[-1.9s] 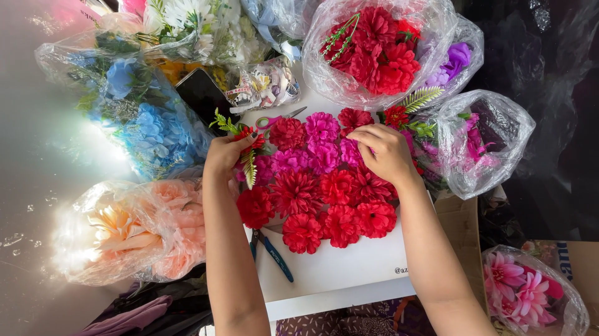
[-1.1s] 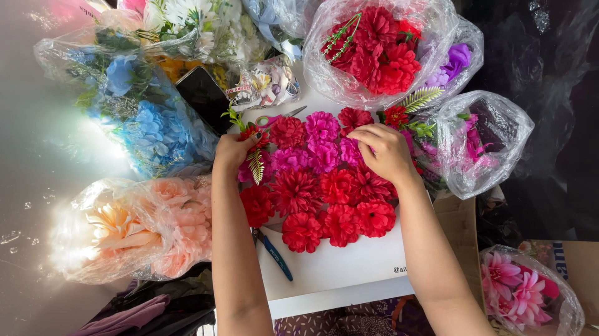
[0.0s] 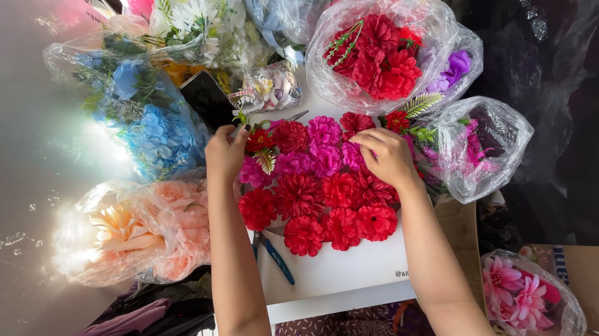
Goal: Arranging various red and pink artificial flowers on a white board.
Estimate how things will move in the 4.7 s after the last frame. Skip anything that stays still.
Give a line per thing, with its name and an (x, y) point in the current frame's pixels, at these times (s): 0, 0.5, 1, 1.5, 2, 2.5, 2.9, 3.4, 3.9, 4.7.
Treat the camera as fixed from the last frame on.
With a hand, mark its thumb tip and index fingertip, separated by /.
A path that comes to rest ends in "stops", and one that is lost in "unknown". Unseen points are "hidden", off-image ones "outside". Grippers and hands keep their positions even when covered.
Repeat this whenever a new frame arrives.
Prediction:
small red flower sprig with fern: (258, 139) (258, 138) (247, 131) (234, 135) (233, 137) (262, 140) (260, 137) (260, 138) (260, 138) (243, 136)
left hand: (246, 126)/(234, 129) (272, 164)/(264, 151) (224, 151)/(234, 148) (198, 162)/(205, 148) (253, 155)/(244, 134) (256, 152)/(262, 137) (268, 156)/(275, 145) (275, 247)/(264, 230) (265, 220)/(255, 203) (239, 143)/(237, 137)

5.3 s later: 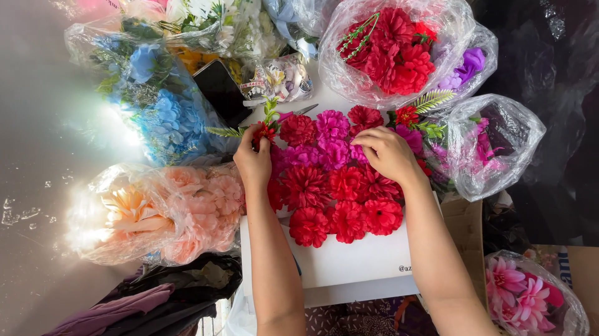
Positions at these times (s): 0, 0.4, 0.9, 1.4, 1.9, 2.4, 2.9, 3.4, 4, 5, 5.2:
small red flower sprig with fern: (263, 133) (254, 129) (346, 135) (426, 96) (417, 58) (410, 66) stops
dark red flower head: hidden hidden hidden hidden hidden hidden hidden (332, 91) (242, 135) (260, 133) (259, 128)
left hand: (259, 139)/(258, 126) (248, 136)/(246, 124) (343, 147)/(343, 133) (330, 138)/(311, 107) (328, 139)/(325, 116) (332, 141)/(338, 128) (251, 139)/(249, 131) (266, 135)/(263, 122) (242, 138)/(231, 139) (259, 137)/(246, 132) (250, 127)/(237, 128)
right hand: (365, 144)/(356, 144) (363, 144)/(354, 143) (347, 157)/(353, 122) (433, 101)/(438, 95) (427, 77)/(423, 59) (436, 83)/(426, 55) (386, 110)/(386, 84) (360, 109)/(351, 98) (268, 177)/(267, 174) (289, 162)/(278, 160) (336, 135)/(321, 129)

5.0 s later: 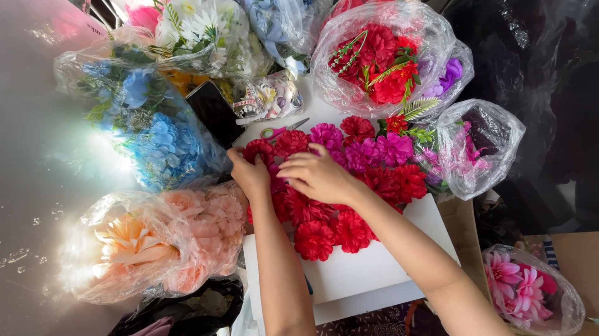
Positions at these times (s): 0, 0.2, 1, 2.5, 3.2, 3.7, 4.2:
small red flower sprig with fern: (397, 123) (397, 123) (397, 123) (400, 122) (416, 113) (409, 120) (359, 145)
dark red flower head: (258, 153) (258, 148) (261, 150) (291, 146) stops
left hand: (255, 156)/(241, 152) (246, 147)/(233, 149) (254, 155)/(252, 153) (334, 157)/(336, 146) (358, 173)/(359, 157) (359, 158)/(359, 144) (360, 156)/(347, 133)
right hand: (290, 180)/(279, 179) (336, 151)/(321, 145) (389, 129)/(381, 125) (398, 134)/(403, 125) (418, 122)/(421, 118) (414, 125)/(415, 124) (367, 147)/(364, 148)

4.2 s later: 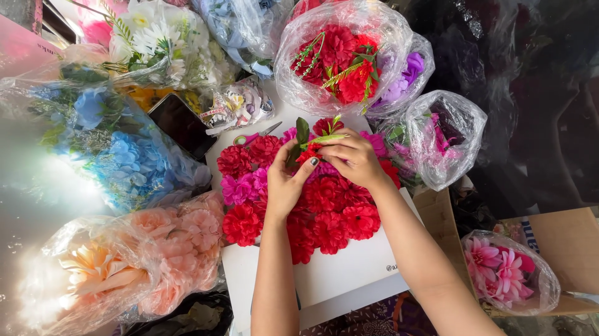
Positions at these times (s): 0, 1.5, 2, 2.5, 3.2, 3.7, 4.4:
small red flower sprig with fern: (312, 150) (374, 48) (377, 43) (386, 64) (386, 64) (386, 64) (361, 48)
dark red flower head: hidden hidden hidden hidden (312, 128) (279, 137) (283, 137)
left hand: (317, 160)/(302, 139) (291, 153)/(297, 143) (294, 153)/(301, 144) (296, 153)/(302, 144) (310, 163)/(300, 138) (283, 150)/(276, 154) (287, 152)/(280, 157)
right hand: (322, 151)/(318, 153) (368, 78)/(366, 58) (351, 68)/(352, 58) (345, 71)/(335, 50) (327, 165)/(304, 156) (359, 115)/(367, 80) (349, 82)/(341, 77)

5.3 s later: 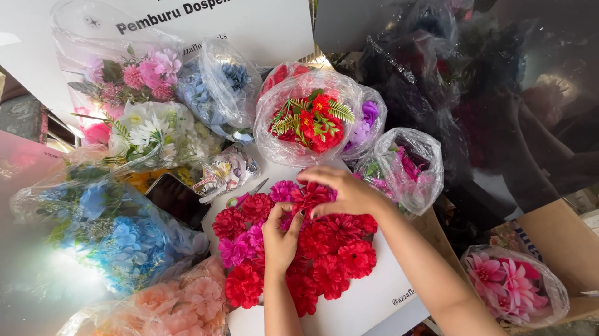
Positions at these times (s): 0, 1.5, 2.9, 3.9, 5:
dark red flower head: (311, 199) (336, 173) stops
left hand: (301, 212)/(297, 211) (305, 219)/(303, 209) (272, 221)/(273, 212) (252, 227)/(252, 220) (264, 225)/(265, 217)
right hand: (309, 214)/(296, 174) (344, 173)/(344, 168) (309, 211)/(307, 205) (320, 209)/(310, 203) (324, 203)/(316, 191)

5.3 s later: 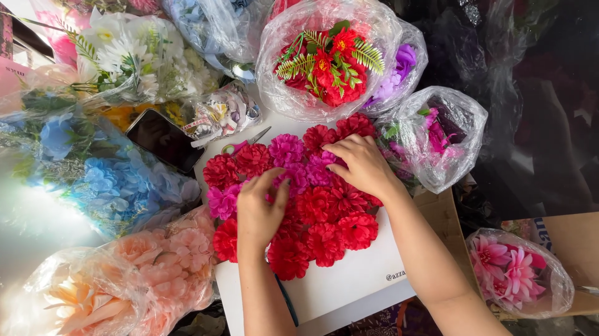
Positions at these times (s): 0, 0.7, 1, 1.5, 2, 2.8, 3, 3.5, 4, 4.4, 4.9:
magenta flower head: (363, 157) (363, 157) (363, 157) (363, 157) (363, 157) (353, 156) (353, 156) (402, 152) (439, 151) (402, 160) (379, 156)
left hand: (287, 183)/(287, 172) (339, 202)/(340, 190) (335, 193)/(339, 192) (332, 192)/(338, 189) (334, 192)/(338, 192) (291, 172)/(295, 164) (291, 173)/(296, 164) (313, 176)/(318, 174) (313, 169)/(316, 158) (306, 157)/(309, 148) (309, 159)/(312, 150)
right hand: (330, 166)/(324, 148) (335, 152)/(338, 154) (331, 158)/(335, 154) (346, 148)/(347, 144) (361, 150)/(362, 127) (357, 163)/(364, 132) (358, 161)/(362, 132) (376, 146)/(375, 114) (382, 145)/(374, 114) (369, 159)/(365, 134) (360, 157)/(361, 138)

